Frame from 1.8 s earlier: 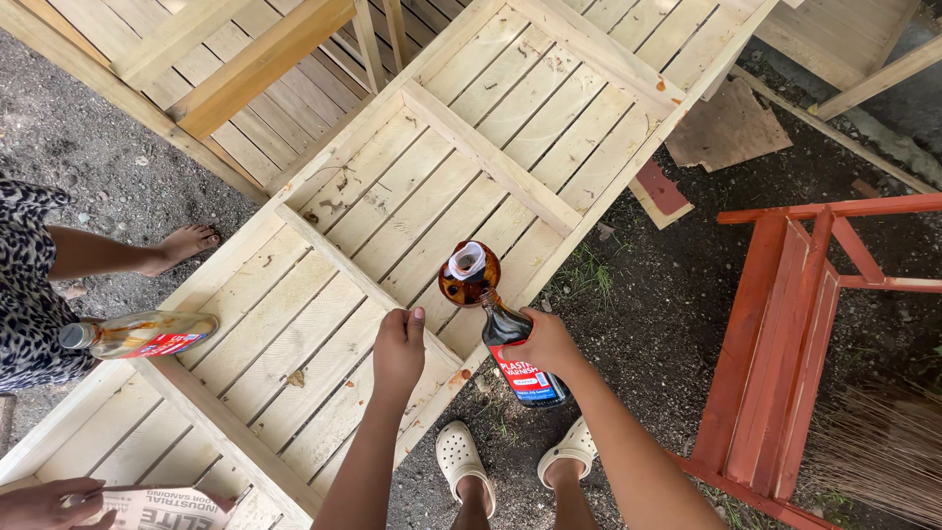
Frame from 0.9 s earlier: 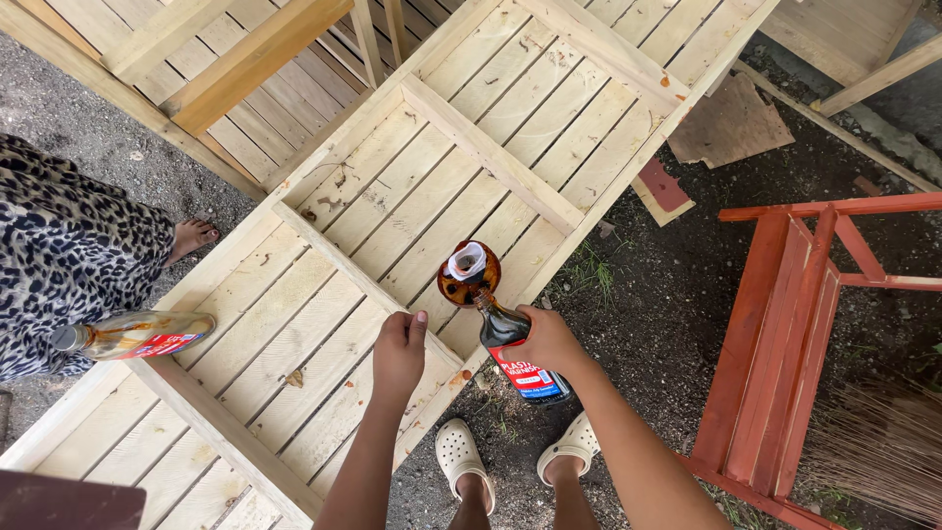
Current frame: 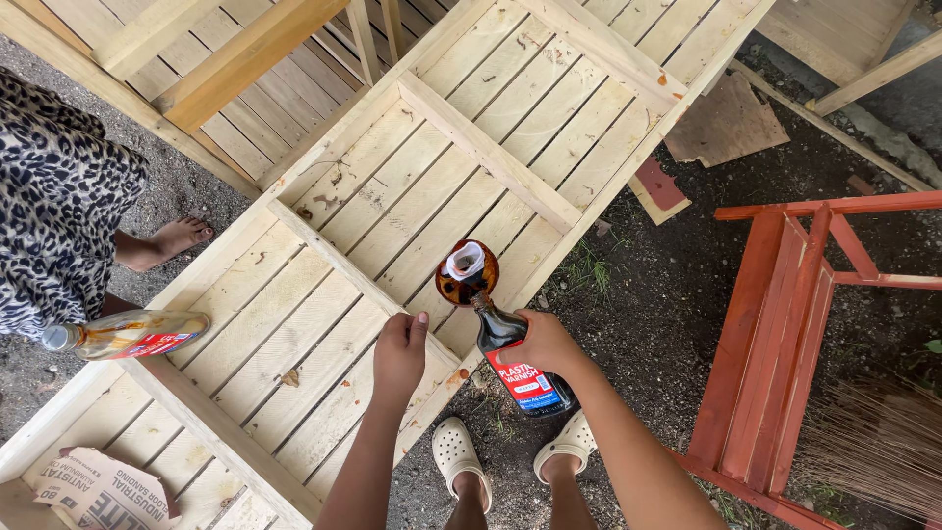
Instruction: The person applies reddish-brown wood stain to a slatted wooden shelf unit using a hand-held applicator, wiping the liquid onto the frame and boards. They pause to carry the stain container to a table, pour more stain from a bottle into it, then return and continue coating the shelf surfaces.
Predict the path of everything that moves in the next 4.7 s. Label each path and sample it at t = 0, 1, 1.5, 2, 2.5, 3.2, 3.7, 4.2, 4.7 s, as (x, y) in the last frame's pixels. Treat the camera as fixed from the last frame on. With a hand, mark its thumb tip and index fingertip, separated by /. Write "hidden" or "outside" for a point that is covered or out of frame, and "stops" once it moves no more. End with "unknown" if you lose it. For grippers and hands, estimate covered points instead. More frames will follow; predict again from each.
dark varnish bottle with red label: (521, 362) (525, 363) (527, 363) (524, 362) (517, 348) (434, 366) (343, 383) hidden hidden
left hand: (424, 314)/(417, 331) (432, 313)/(425, 329) (439, 307)/(431, 323) (440, 308)/(432, 324) (455, 305)/(445, 299) (413, 321)/(401, 324) (320, 372)/(320, 352) (333, 372)/(343, 354) (331, 349)/(339, 336)
right hand: (502, 361)/(505, 335) (504, 358)/(509, 333) (505, 359)/(509, 335) (503, 359)/(510, 335) (503, 356)/(512, 329) (434, 378)/(451, 347) (356, 393)/(356, 361) (341, 350)/(332, 329) (348, 331)/(350, 315)

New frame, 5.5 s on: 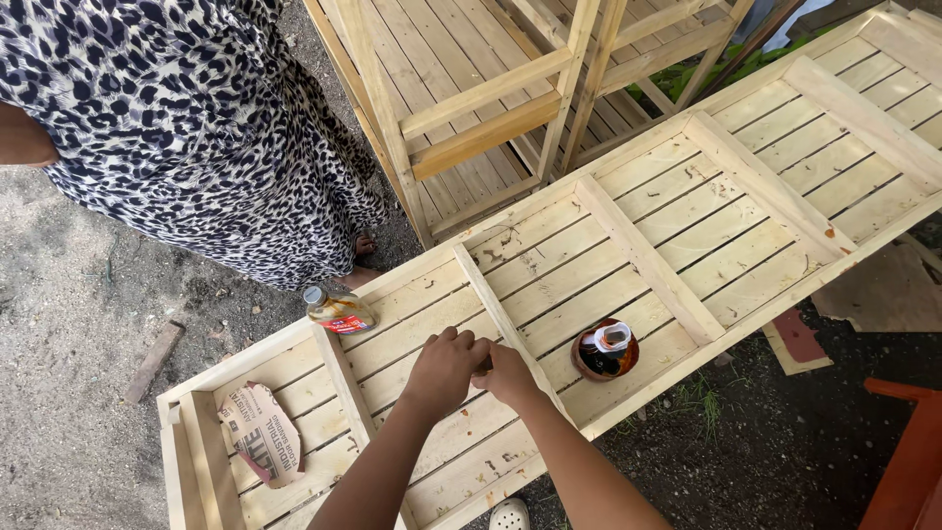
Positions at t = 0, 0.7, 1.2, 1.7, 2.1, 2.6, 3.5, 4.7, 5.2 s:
stained plastic cup: (605, 352) (608, 350) (619, 352) (668, 349) (802, 372) outside outside outside outside
paintbrush with yellow handle and white wrap: (612, 339) (612, 339) (605, 348) (645, 333) (778, 354) outside outside outside outside
left hand: (467, 371)/(476, 356) (574, 363)/(552, 325) (625, 369)/(594, 321) (647, 345)/(634, 330) (760, 381)/(765, 343) outside outside outside outside
right hand: (473, 380)/(476, 362) (576, 382)/(608, 377) (576, 382)/(623, 344) (612, 391)/(655, 331) (715, 405)/(757, 348) outside outside outside outside

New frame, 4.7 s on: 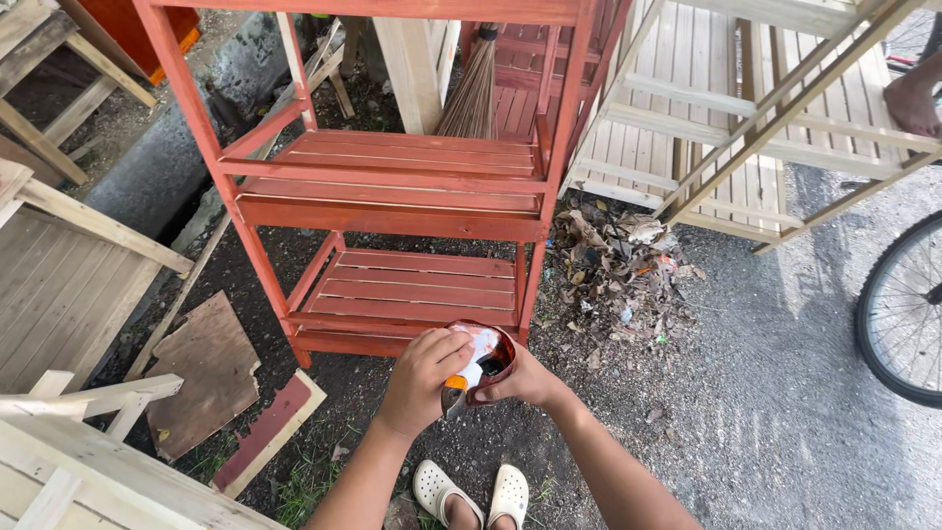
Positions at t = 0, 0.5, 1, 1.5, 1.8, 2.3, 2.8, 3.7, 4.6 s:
stained plastic cup: (486, 358) (528, 362) (513, 327) (491, 349) (494, 348) (477, 372) (473, 360) (478, 345) (498, 336)
paintbrush with yellow handle and white wrap: (465, 371) (523, 340) (465, 297) (484, 313) (485, 358) (457, 375) (415, 343) (373, 318) (387, 323)
left hand: (469, 373)/(473, 349) (537, 348)/(521, 337) (485, 293)/(463, 289) (496, 339)/(480, 313) (489, 359)/(494, 345) (464, 384)/(465, 360) (440, 356)/(421, 335) (400, 318)/(378, 305) (420, 321)/(393, 307)
right hand: (482, 400)/(466, 337) (512, 399)/(520, 334) (509, 372)/(527, 304) (484, 386)/(489, 320) (491, 393)/(484, 325) (477, 414)/(471, 344) (471, 404)/(479, 328) (488, 371)/(492, 320) (517, 360)/(513, 302)

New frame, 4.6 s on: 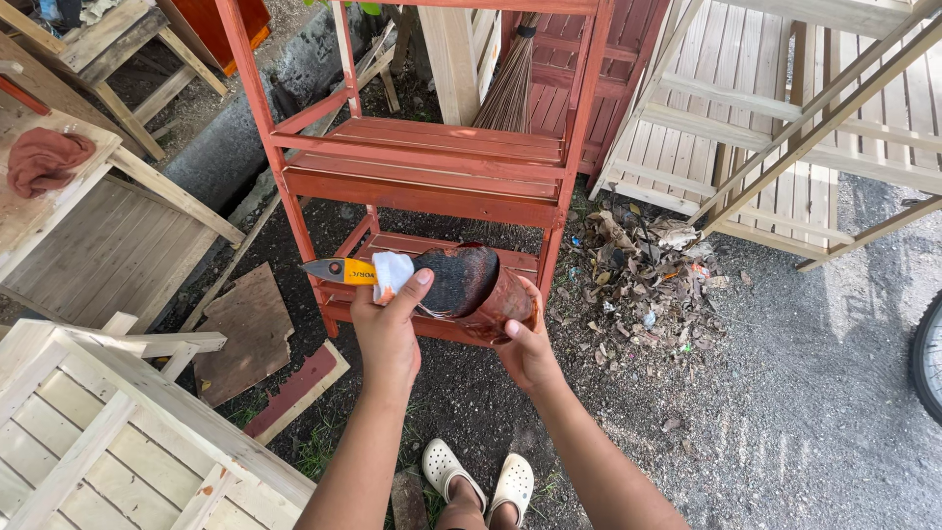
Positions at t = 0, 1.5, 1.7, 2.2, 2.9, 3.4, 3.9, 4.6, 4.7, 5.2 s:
stained plastic cup: (497, 302) (463, 289) (462, 280) (478, 277) (450, 282) (449, 283) (467, 289) (484, 290) (480, 287) (507, 278)
paintbrush with yellow handle and white wrap: (395, 275) (410, 263) (363, 242) (312, 239) (381, 265) (384, 273) (407, 298) (310, 340) (295, 340) (318, 330)
left hand: (422, 275)/(401, 262) (434, 270)/(417, 249) (401, 247)/(378, 224) (335, 231)/(310, 223) (393, 257)/(388, 257) (398, 265)/(392, 267) (422, 290)/(414, 291) (300, 332)/(311, 322) (287, 335)/(295, 326) (328, 318)/(327, 316)
right hand: (510, 322)/(516, 274) (438, 325)/(483, 264) (442, 317)/(481, 259) (457, 314)/(498, 258) (446, 326)/(484, 266) (450, 322)/(484, 268) (436, 335)/(501, 271) (460, 317)/(494, 279) (457, 314)/(490, 274) (486, 298)/(520, 267)

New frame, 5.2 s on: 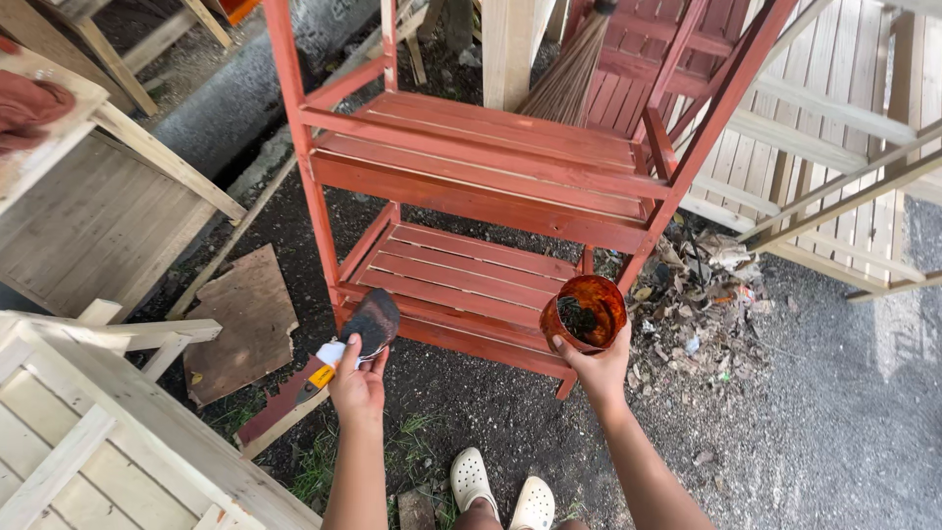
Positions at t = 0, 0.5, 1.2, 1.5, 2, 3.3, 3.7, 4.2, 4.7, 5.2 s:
stained plastic cup: (584, 315) (638, 396) (645, 413) (597, 393) (526, 371) (521, 382) (545, 404) (600, 423) (623, 436) (609, 430)
paintbrush with yellow handle and white wrap: (339, 352) (497, 343) (535, 333) (476, 322) (378, 302) (446, 333) (429, 391) (510, 401) (529, 416) (553, 389)
left hand: (353, 339)/(349, 334) (514, 340)/(503, 338) (547, 334)/(540, 345) (488, 321)/(479, 328) (391, 301)/(382, 310) (459, 336)/(449, 320) (444, 387)/(430, 392) (524, 414)/(523, 397) (532, 435)/(523, 424) (557, 402)/(548, 395)
right hand: (557, 338)/(600, 302) (611, 415)/(651, 392) (618, 429)/(655, 406) (573, 410)/(608, 384) (504, 389)/(537, 363) (500, 400)/(533, 374) (521, 418)/(556, 398) (574, 435)/(608, 419) (597, 448)/(633, 432) (584, 444)/(624, 421)

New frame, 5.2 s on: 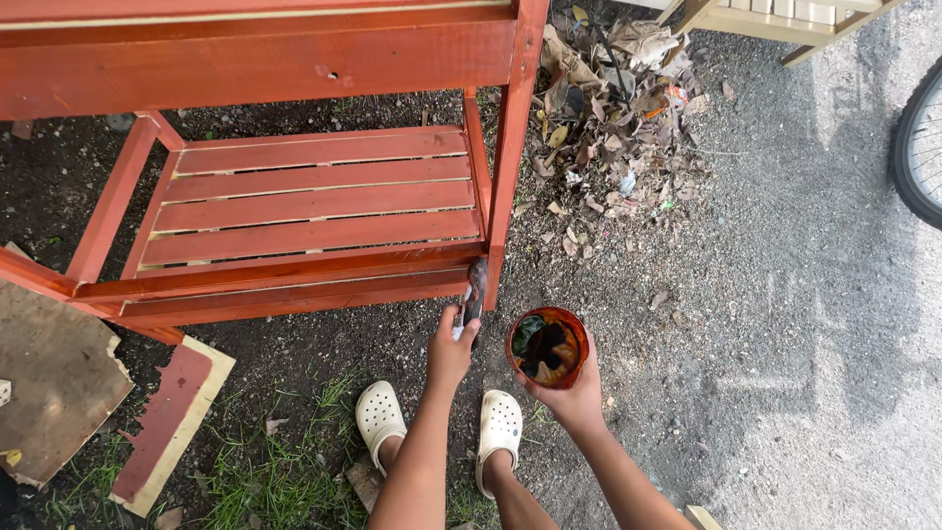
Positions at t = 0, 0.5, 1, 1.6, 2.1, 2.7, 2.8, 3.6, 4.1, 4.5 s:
stained plastic cup: (548, 347) (503, 348) (398, 345) (341, 335) (364, 346) (483, 347) (509, 352) (579, 363) (529, 344) (425, 340)
paintbrush with yellow handle and white wrap: (469, 306) (410, 301) (262, 320) (125, 344) (170, 327) (387, 305) (416, 300) (469, 353) (399, 376) (280, 411)
left hand: (478, 321)/(466, 314) (416, 317)/(404, 311) (273, 334)/(267, 336) (142, 354)/(140, 362) (194, 331)/(190, 339) (409, 317)/(403, 325) (436, 316)/(426, 321) (471, 356)/(474, 365) (411, 376)/(410, 383) (288, 412)/(296, 413)
right hand: (520, 380)/(564, 327) (477, 383)/(516, 327) (379, 384)/(408, 319) (326, 376)/(352, 306) (345, 386)/(373, 318) (455, 383)/(496, 322) (482, 385)/(522, 328) (549, 394)/(593, 346) (505, 379)/(542, 320) (413, 383)/(435, 311)

